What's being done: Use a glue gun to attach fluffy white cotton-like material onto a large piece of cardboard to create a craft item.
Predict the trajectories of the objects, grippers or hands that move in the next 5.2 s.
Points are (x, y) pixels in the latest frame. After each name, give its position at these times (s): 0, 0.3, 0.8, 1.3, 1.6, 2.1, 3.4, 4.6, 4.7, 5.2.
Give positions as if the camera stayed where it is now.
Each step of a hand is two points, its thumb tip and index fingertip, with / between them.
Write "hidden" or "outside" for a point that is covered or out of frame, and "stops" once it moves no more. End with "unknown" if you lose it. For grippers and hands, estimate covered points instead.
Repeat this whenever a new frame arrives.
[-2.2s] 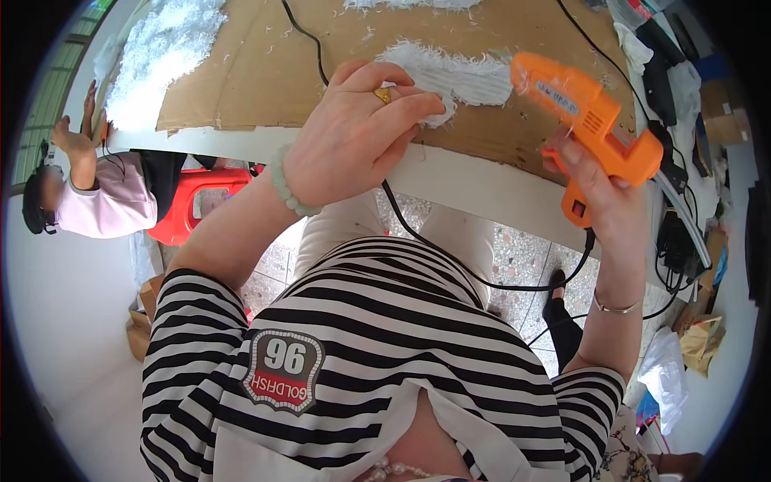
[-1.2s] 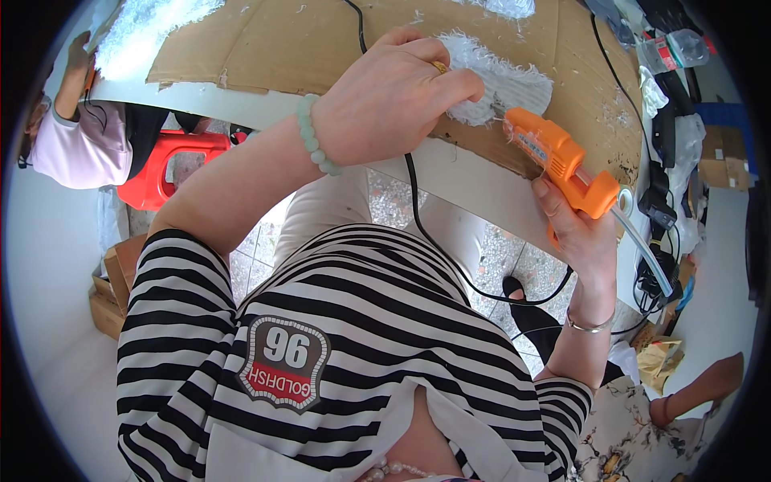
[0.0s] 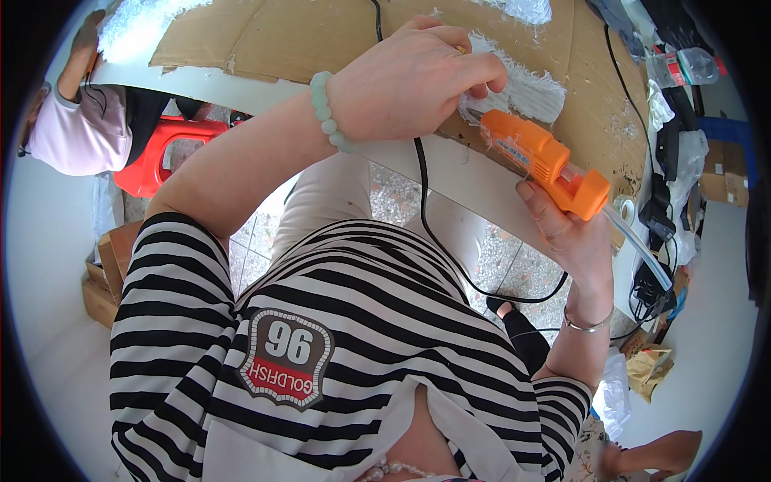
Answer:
orange hot glue gun: (548, 163) (599, 184) (639, 117) (595, 81) (596, 83) (595, 83) (590, 80) stops
white fluffy wing-shaped fabric piece: (511, 84) (511, 83) (507, 85) (498, 80) (498, 79) (501, 76) (500, 73) (487, 60) stops
left hand: (442, 78)/(483, 86) (446, 87)/(484, 85) (467, 121)/(488, 102) (464, 110)/(471, 106) (460, 98)/(466, 94) (470, 124)/(488, 119) (481, 83)/(480, 81) (443, 151)/(453, 114) (447, 143)/(462, 105) (444, 95)/(446, 68)
right hand: (523, 191)/(530, 177) (570, 205)/(570, 196) (647, 105)/(621, 93) (592, 60)/(571, 57) (595, 56)/(577, 53) (593, 56)/(576, 56) (584, 54)/(571, 45) (582, 60)/(563, 57) stops

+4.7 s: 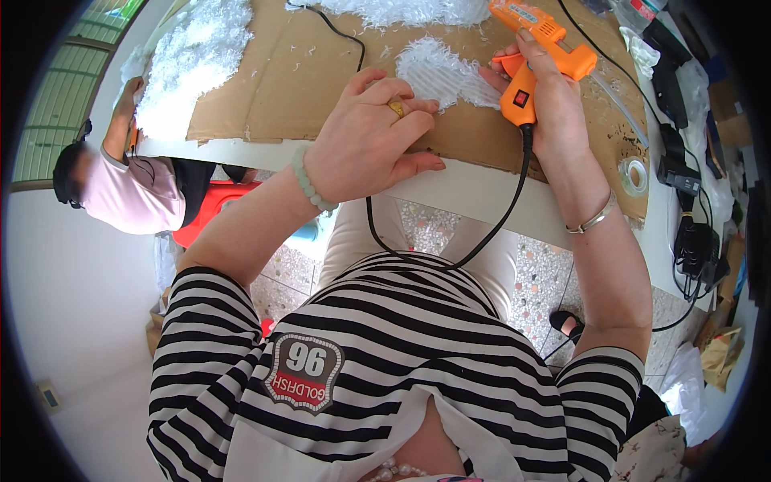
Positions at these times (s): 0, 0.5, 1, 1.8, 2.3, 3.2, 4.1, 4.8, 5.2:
orange hot glue gun: (545, 48) (544, 46) (543, 48) (652, 56) (606, 151) (592, 139) (587, 140) (571, 137) (559, 127)
white fluffy wing-shaped fabric piece: (446, 75) (444, 77) (445, 79) (460, 84) (473, 96) stops
left hand: (428, 160)/(428, 122) (408, 119)/(403, 95) (386, 51)/(397, 44) (422, 44)/(440, 37) (480, 78)/(483, 66) (472, 74)/(469, 73) (471, 72)/(470, 73) (472, 70)/(478, 72) (466, 72)/(481, 72)
right hand: (523, 36)/(510, 45) (524, 36)/(509, 47) (526, 35)/(511, 50) (656, 52)/(621, 45) (586, 164)/(580, 160) (565, 157)/(576, 154) (563, 157)/(574, 162) (545, 164)/(558, 165) (536, 158)/(549, 159)

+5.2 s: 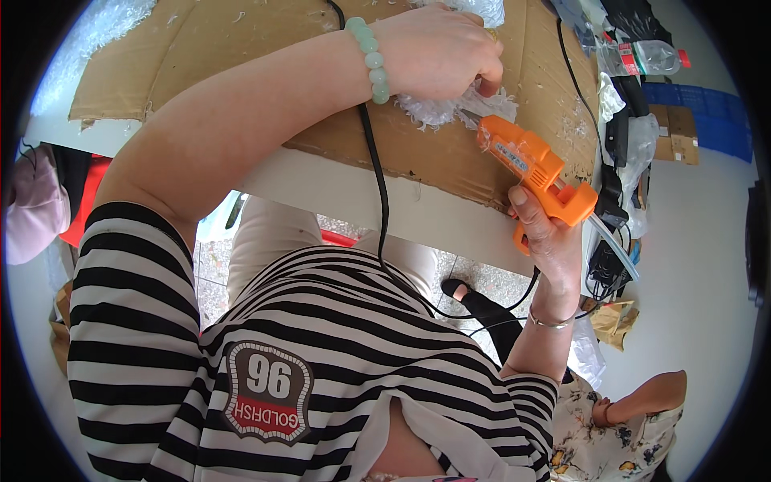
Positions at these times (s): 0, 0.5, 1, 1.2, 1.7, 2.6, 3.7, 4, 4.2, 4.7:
orange hot glue gun: (537, 169) (621, 186) (589, 87) stops
white fluffy wing-shaped fabric piece: (458, 108) (451, 101) (491, 110) (489, 105) (464, 85) (492, 97) (495, 91) (458, 71) (464, 78) (458, 95)
left hand: (458, 80)/(471, 83) (467, 63)/(478, 75) (466, 122)/(478, 111) (461, 120)/(470, 116) (443, 82)/(437, 82) (473, 113)/(474, 102) (483, 99)/(482, 95) (456, 76)/(465, 53) (456, 73)/(473, 58) (463, 76)/(490, 90)
right hand: (510, 194)/(515, 190) (622, 196)/(591, 190) (594, 77)/(570, 71) (590, 79)/(568, 74) (585, 77)/(563, 75) (589, 71)/(576, 63) (586, 71)/(575, 59) (588, 70)/(577, 58) (586, 74)/(568, 67) (585, 76)/(561, 74)

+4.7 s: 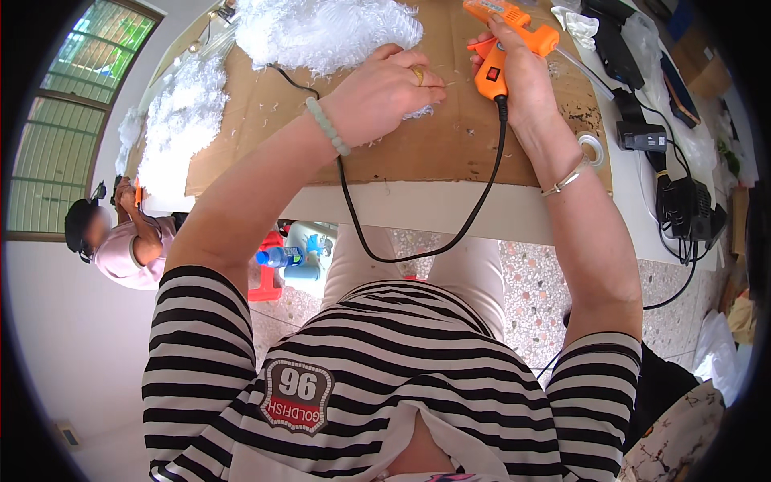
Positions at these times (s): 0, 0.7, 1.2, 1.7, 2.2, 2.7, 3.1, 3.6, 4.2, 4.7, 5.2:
orange hot glue gun: (511, 33) (507, 34) (505, 33) (506, 31) (509, 30) (506, 29) (510, 30) (514, 31) (513, 31) (540, 27) (546, 27)
white fluffy wing-shaped fabric piece: (417, 111) (406, 104) (405, 104) (386, 110) (395, 110) (173, 106) hidden hidden hidden hidden hidden
white fluffy wing-shaped fabric piece: hidden hidden hidden hidden hidden hidden hidden hidden (285, 16) (401, 26) (412, 126)
left hand: (407, 95)/(439, 92) (389, 84)/(422, 86) (397, 74)/(418, 66) (360, 93)/(357, 80) (371, 112)/(376, 94) (162, 104)/(155, 100) (160, 97)/(156, 98) (353, 16)/(334, 7) outside (399, 7)/(400, 6) (375, 134)/(384, 124)
right hand: (496, 22)/(483, 38) (493, 23)/(480, 38) (493, 22)/(481, 35) (496, 18)/(483, 30) (502, 20)/(489, 35) (503, 20)/(491, 37) (503, 20)/(490, 35) (500, 22)/(491, 33) (495, 19)/(487, 33) (523, 13)/(514, 18) (528, 13)/(519, 21)

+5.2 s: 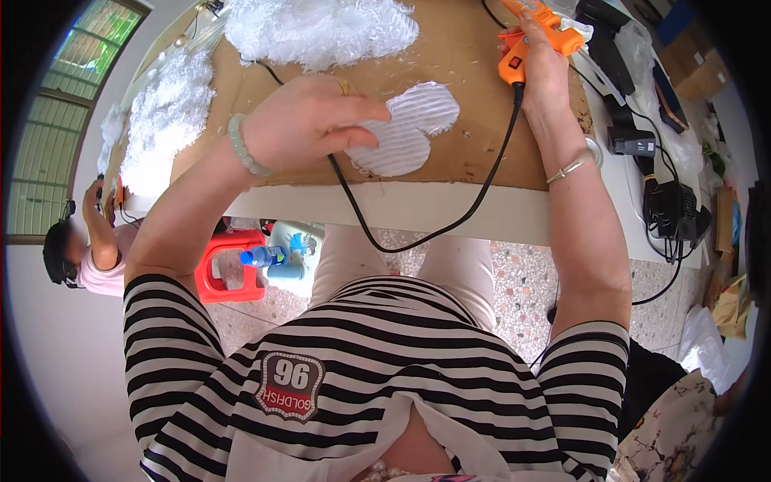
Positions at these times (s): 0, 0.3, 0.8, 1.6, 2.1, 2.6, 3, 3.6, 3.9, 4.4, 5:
white fluffy wing-shaped fabric piece: (404, 127) (390, 119) stops
clear plastic wing-shaped sheet: hidden hidden hidden hidden hidden outside outside outside (365, 114) (402, 116) (403, 116)
left hand: (368, 135)/(378, 125) (402, 88)/(401, 81) (373, 47)/(373, 38) outside outside outside outside outside (335, 92)/(346, 77) (385, 143)/(398, 128) (388, 144)/(393, 132)
right hand: (524, 18)/(514, 25) (525, 18)/(516, 20) (518, 13)/(505, 21) (536, 22)/(530, 23) (517, 21)/(511, 27) (517, 21)/(510, 26) (513, 22)/(507, 25) (515, 20)/(509, 28) (516, 17)/(508, 22) (512, 21)/(505, 25) (510, 22)/(504, 28)

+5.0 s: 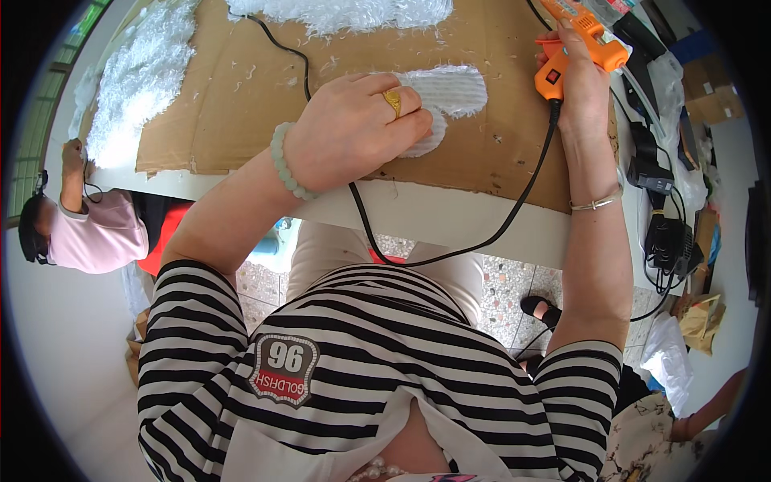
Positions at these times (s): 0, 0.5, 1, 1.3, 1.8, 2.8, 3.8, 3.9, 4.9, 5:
orange hot glue gun: (583, 43) (580, 42) (580, 41) (580, 41) (580, 43) (582, 40) (518, 43) (520, 45) (519, 64) (518, 65)
white fluffy wing-shaped fabric piece: (434, 102) (434, 102) (434, 102) (434, 102) (434, 102) (434, 102) (415, 108) (417, 108) (424, 105) (425, 101)
clear plastic wing-shaped sheet: (434, 105) (422, 99) (421, 100) (418, 99) (416, 98) (395, 112) (413, 110) (415, 110) (431, 95) (431, 95)
left hand: (406, 134)/(417, 121) (394, 149)/(404, 141) (396, 154)/(406, 143) (397, 153)/(405, 145) (400, 154)/(407, 142) (340, 56)/(350, 43) (397, 162)/(407, 137) (396, 156)/(404, 134) (385, 117)/(402, 102) (392, 139)/(417, 124)
right hand: (565, 24)/(552, 27) (562, 25)/(547, 30) (561, 25)/(549, 30) (562, 24)/(549, 26) (562, 25)/(551, 28) (565, 21)/(553, 20) (496, 37)/(475, 43) (498, 37)/(477, 42) (498, 32)/(480, 29) (497, 36)/(479, 31)

